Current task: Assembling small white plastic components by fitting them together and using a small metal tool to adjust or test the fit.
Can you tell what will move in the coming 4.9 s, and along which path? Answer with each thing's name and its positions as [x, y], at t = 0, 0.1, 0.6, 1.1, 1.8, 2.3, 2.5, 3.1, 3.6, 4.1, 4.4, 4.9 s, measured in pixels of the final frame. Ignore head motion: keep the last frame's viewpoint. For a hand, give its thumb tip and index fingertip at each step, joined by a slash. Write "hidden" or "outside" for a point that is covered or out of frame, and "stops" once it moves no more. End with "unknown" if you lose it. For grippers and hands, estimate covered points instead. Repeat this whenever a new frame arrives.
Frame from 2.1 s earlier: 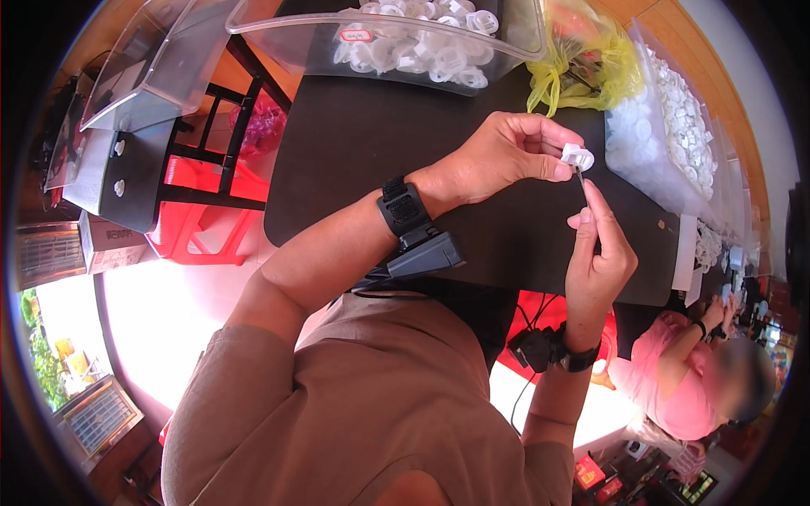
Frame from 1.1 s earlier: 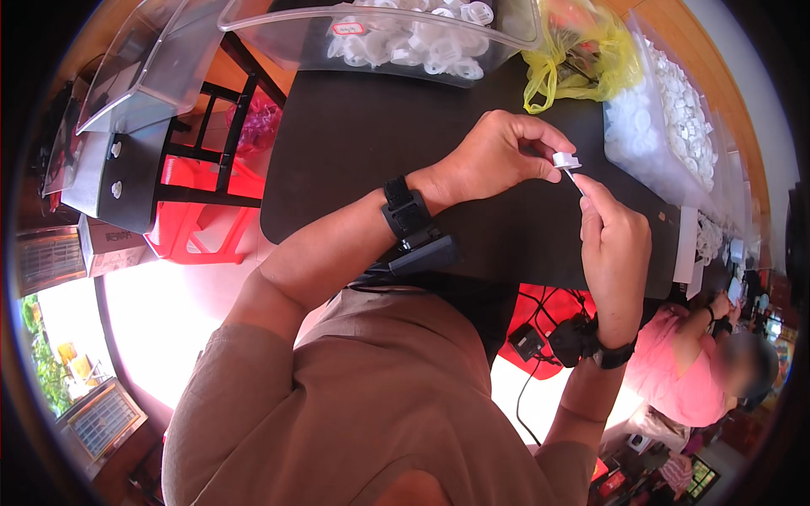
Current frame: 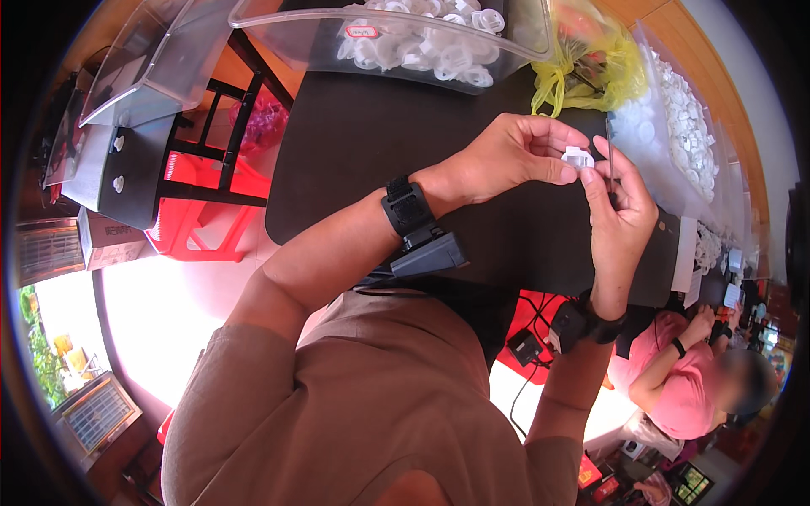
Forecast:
small round white plastic part: [577, 158] [573, 160] [572, 150] [571, 148] [567, 152] [565, 154] [564, 151] [569, 143] stops
thin metal hand tool: [610, 162] [606, 158] [591, 190] [588, 186] [586, 187] [580, 178] [580, 176] [590, 180] stops
right hand: [587, 171]/[599, 139] [591, 173]/[599, 142] [599, 208]/[596, 175] [596, 204]/[591, 172] [595, 206]/[589, 172] [592, 202]/[586, 172] [592, 195]/[586, 167] [599, 203]/[593, 170] [597, 203]/[587, 165] [600, 197]/[590, 167] stops

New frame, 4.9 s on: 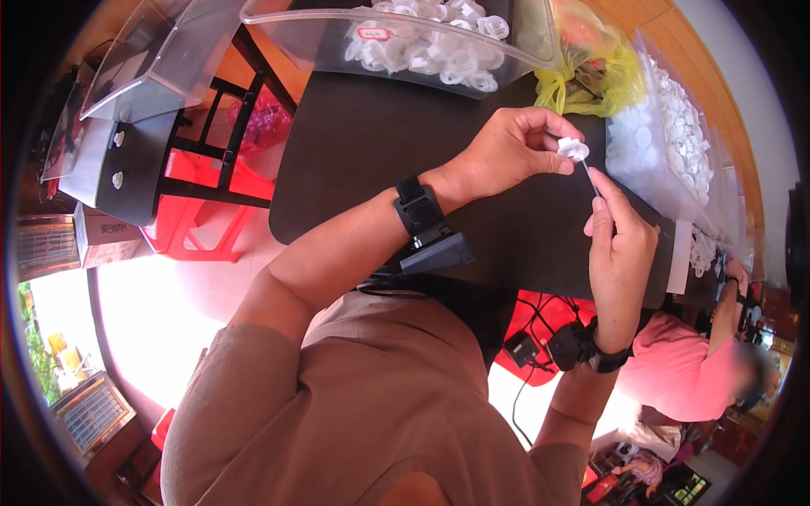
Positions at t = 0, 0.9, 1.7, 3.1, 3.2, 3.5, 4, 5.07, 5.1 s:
small round white plastic part: [573, 149] [573, 149] [566, 158] [561, 19] [507, 11] hidden hidden hidden hidden
thin metal hand tool: [591, 182] [588, 182] [583, 179] [689, 159] [691, 155] [671, 132] [675, 121] [592, 183] [592, 181]
left hand: [573, 166]/[579, 141] [569, 167]/[576, 141] [563, 175]/[573, 153] [550, 51]/[562, 18] [502, 19]/outside [486, 24]/outside [447, 13]/outside [553, 193]/[565, 175] [554, 192]/[566, 175]
right hand: [601, 201]/[593, 172] [597, 197]/[592, 170] [599, 199]/[588, 172] [674, 158]/[675, 154] [684, 150]/[686, 143] [666, 155]/[671, 148] [670, 141]/[673, 136] [569, 187]/[568, 194] [569, 187]/[567, 193]

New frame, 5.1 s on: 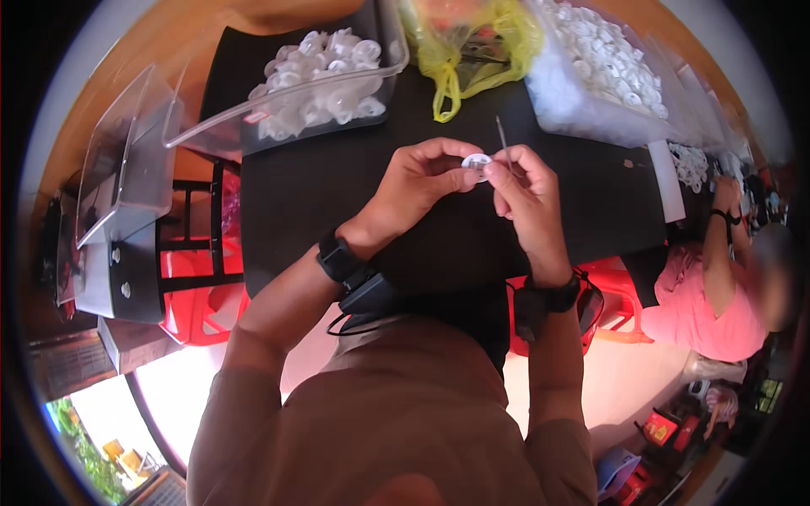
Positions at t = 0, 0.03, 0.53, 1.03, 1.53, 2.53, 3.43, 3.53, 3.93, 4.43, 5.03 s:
thin metal hand tool: [505, 148] [504, 147] [498, 142] [507, 150] [499, 167] [498, 168] [489, 173] [487, 175] [503, 139] [497, 153] [487, 158]
small round white plastic part: [477, 166] [476, 166] [469, 161] [473, 160] [465, 150] hidden [471, 160] [470, 163] [470, 154] [463, 138] [459, 136]
left hand: [469, 176]/[477, 154] [469, 176]/[477, 153] [464, 172]/[472, 149] [472, 175]/[477, 150] [466, 164]/[469, 137] unknown
right hand: [481, 164]/[486, 170] [481, 164]/[485, 170] [481, 163]/[484, 164] [488, 164]/[488, 163] [508, 181]/[494, 157] [509, 181]/[495, 153] [511, 185]/[488, 163] [513, 187]/[489, 166] [499, 160]/[494, 120] [502, 166]/[489, 142] [501, 177]/[482, 144]

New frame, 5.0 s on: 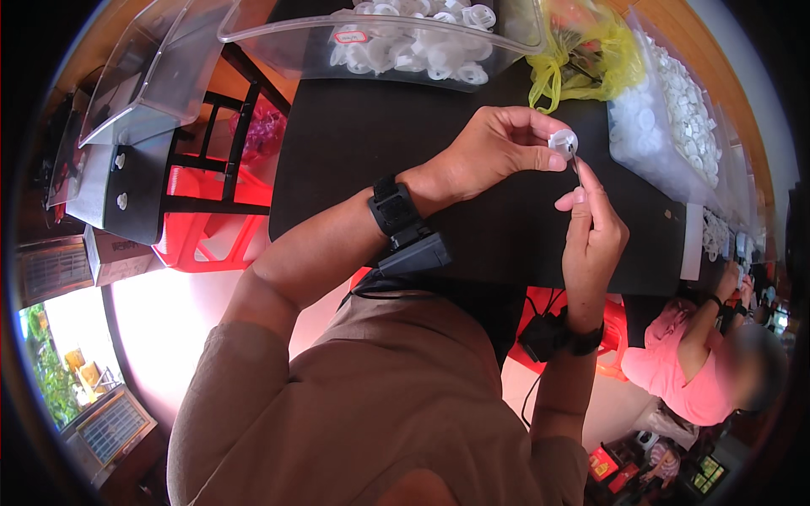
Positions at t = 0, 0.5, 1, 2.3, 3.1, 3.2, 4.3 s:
thin metal hand tool: [577, 173] [568, 175] [587, 160] [578, 171] stops
small round white plastic part: [563, 143] [562, 153] [564, 163] [554, 136] [556, 135] [555, 134] hidden
left hand: [561, 162]/[568, 136] [559, 165]/[567, 142] [554, 177]/[565, 160] [545, 141]/[555, 124] stops
right hand: [583, 196]/[578, 158] [579, 203]/[572, 172] [560, 175]/[563, 166] [588, 193]/[582, 164] [581, 188]/[574, 159] stops

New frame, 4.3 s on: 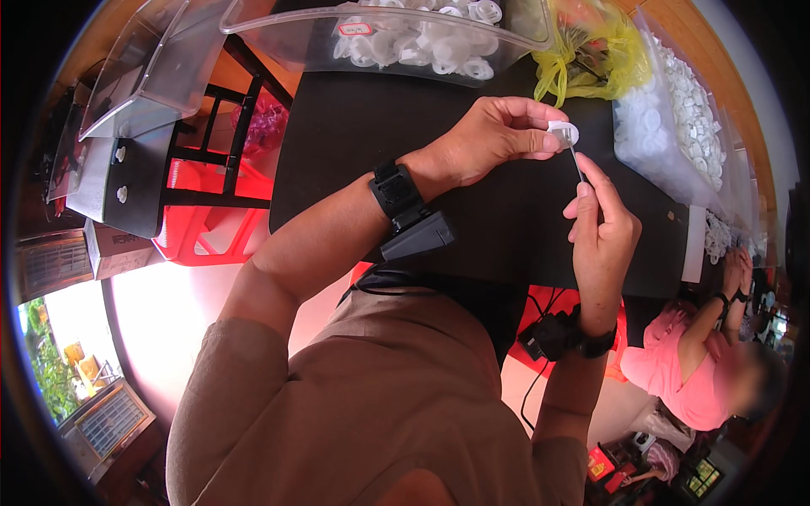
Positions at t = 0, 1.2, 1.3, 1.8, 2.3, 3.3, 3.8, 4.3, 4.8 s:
thin metal hand tool: [578, 167] [569, 161] [565, 156] [570, 156] [593, 168] [568, 148] [571, 162] [573, 170] [599, 157]
small round white plastic part: hidden [558, 144] [554, 140] [559, 134] [563, 125] [561, 128] [561, 136] [560, 146] [564, 130]
right hand: [584, 187]/[579, 158] [584, 189]/[578, 163] [582, 185]/[576, 160] [588, 193]/[583, 161] [604, 195]/[597, 164] [585, 177]/[579, 145] [582, 179]/[573, 155] [583, 183]/[570, 170] [605, 185]/[606, 153]

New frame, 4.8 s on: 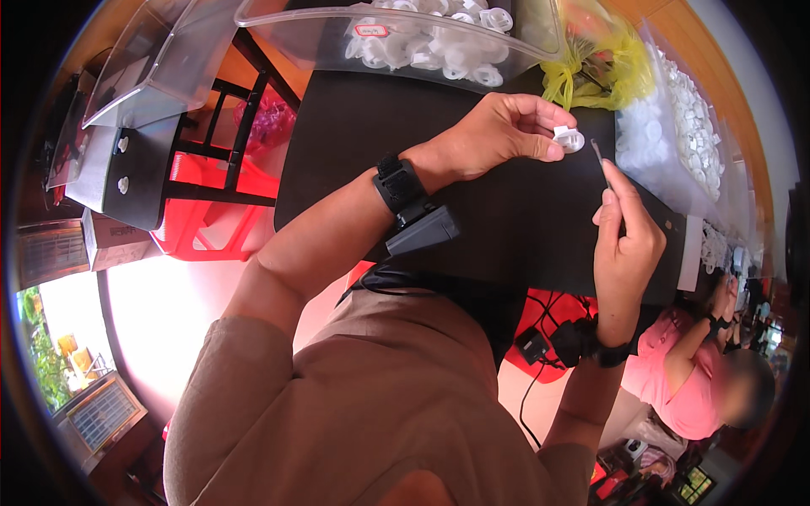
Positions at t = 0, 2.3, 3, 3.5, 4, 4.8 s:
thin metal hand tool: [602, 166] [564, 185] [560, 182] [556, 176] [568, 175] [582, 173]
small round white plastic part: [570, 139] hidden [554, 154] [550, 164] [556, 147] [558, 143]
right hand: [607, 193]/[609, 162] [571, 204]/[565, 170] [567, 200]/[561, 170] [577, 198]/[565, 177] [577, 194]/[570, 165] [590, 199]/[587, 166]

